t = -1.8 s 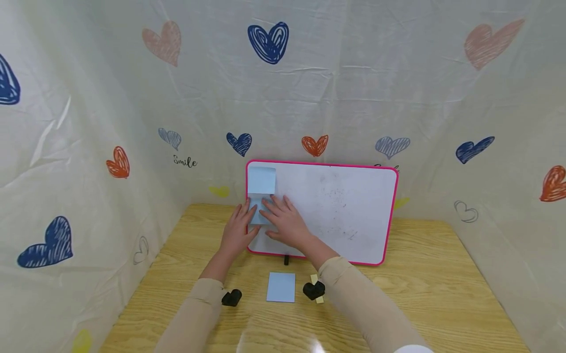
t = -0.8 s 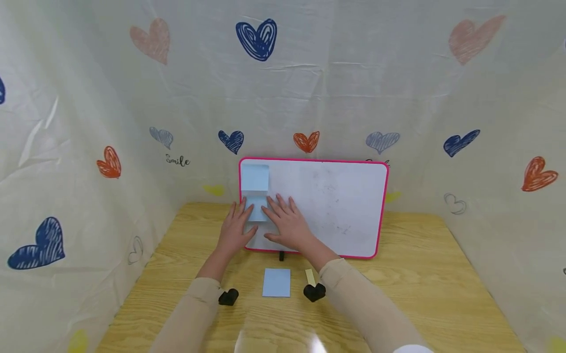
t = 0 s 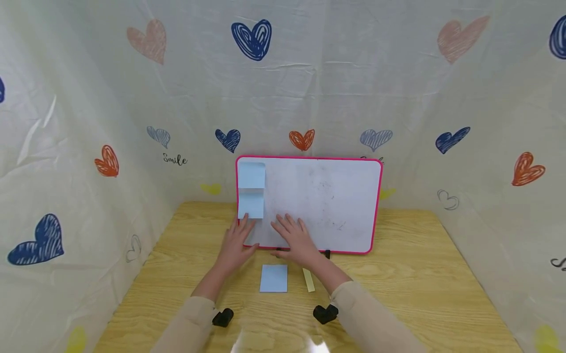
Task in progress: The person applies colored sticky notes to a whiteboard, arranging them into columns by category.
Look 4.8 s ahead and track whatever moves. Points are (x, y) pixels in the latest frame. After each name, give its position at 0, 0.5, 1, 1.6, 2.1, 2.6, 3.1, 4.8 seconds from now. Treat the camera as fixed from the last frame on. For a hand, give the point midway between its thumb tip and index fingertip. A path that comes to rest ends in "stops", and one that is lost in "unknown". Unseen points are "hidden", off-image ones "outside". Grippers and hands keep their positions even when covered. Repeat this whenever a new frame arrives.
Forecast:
left hand: (253, 235) (259, 257) (266, 279) (268, 283) (268, 282) (268, 278) stops
right hand: (268, 240) (273, 259) (274, 279) (273, 284) (273, 285) (273, 284) (277, 285) unknown

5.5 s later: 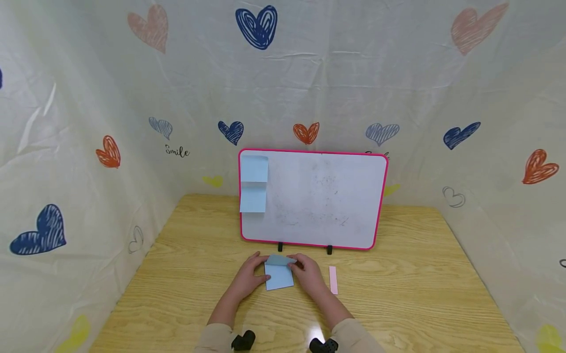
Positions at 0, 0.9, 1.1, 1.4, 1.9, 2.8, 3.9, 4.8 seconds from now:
blue square sticky note: (280, 260) (284, 256) (285, 254) (285, 253) (287, 251) (288, 250) (270, 244) (255, 231)
left hand: (267, 269) (266, 272) (267, 272) (267, 272) (267, 272) (267, 272) (257, 248) (245, 235)
right hand: (284, 263) (288, 265) (289, 264) (289, 263) (290, 259) (292, 259) (275, 252) (257, 239)

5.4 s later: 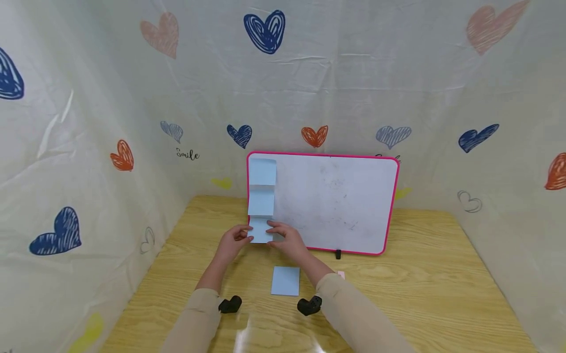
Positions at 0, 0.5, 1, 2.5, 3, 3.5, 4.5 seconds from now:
left hand: (249, 235) (248, 235) (247, 231) (255, 236) (255, 238) (259, 240) (290, 257)
right hand: (263, 240) (262, 239) (263, 239) (261, 243) (263, 245) (269, 247) (301, 261)

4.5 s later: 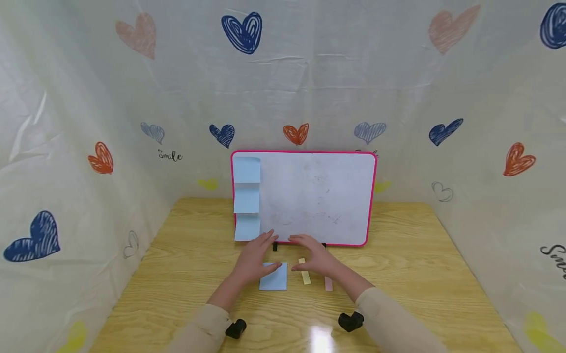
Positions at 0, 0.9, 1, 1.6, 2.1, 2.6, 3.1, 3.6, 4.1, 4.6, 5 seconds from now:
blue sticky note pad: (274, 277) (264, 273) stops
narrow yellow sticky note: (304, 272) (304, 272) (304, 272) (304, 271) (303, 271) (303, 272) (303, 269) (303, 267) (305, 265) (308, 262) (308, 261)
left hand: (276, 253) (299, 270) stops
right hand: (287, 256) (304, 272) (303, 273) (301, 274) (301, 276) (300, 278) (300, 276) (302, 276) (303, 270) stops

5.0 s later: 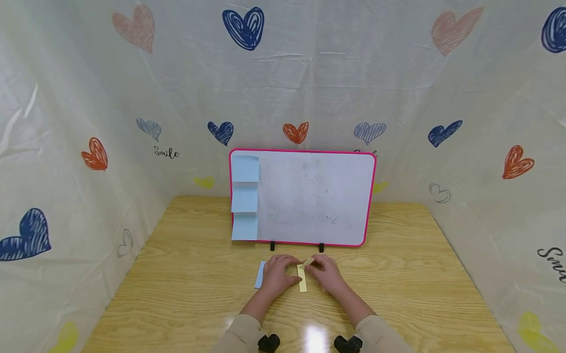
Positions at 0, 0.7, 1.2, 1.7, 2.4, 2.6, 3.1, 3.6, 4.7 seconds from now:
narrow yellow sticky note: (308, 262) (309, 260) (309, 260) (310, 258) (307, 240) (303, 234) (294, 214) (286, 195) (279, 171)
left hand: (299, 273) (298, 273) (298, 273) (298, 273) (293, 251) (291, 244) (282, 228) (275, 211) (269, 194)
right hand: (302, 268) (304, 265) (306, 264) (306, 262) (305, 246) (301, 239) (293, 219) (286, 201) (277, 175)

